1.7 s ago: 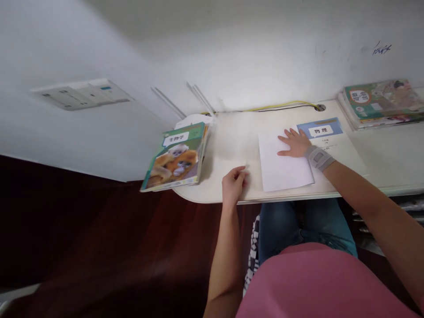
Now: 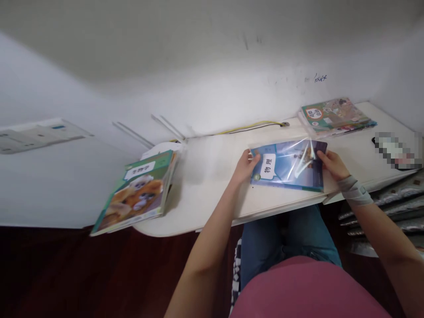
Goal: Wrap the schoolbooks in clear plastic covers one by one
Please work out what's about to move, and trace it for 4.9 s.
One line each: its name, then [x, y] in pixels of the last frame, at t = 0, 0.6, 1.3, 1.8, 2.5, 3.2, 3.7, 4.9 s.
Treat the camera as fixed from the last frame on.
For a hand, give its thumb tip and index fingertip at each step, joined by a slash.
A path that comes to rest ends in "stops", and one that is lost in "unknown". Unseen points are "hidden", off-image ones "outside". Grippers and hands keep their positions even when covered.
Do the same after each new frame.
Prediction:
blue physics textbook in a clear plastic cover: [289, 165] [286, 165] [282, 167] [281, 167] [283, 166] [292, 166] [274, 170] [277, 169]
left hand: [260, 156]/[257, 158] [254, 147]/[253, 162] [254, 148]/[253, 161] [254, 148]/[252, 162] [260, 153]/[258, 164] [273, 167]/[267, 155] [241, 157]/[240, 161] [269, 158]/[262, 151]
right hand: [318, 151]/[315, 154] [271, 128]/[272, 133] [270, 148]/[267, 145] [272, 141]/[267, 141] [267, 139]/[271, 144] [313, 170]/[314, 157] [296, 152]/[299, 146] [296, 140]/[295, 137]

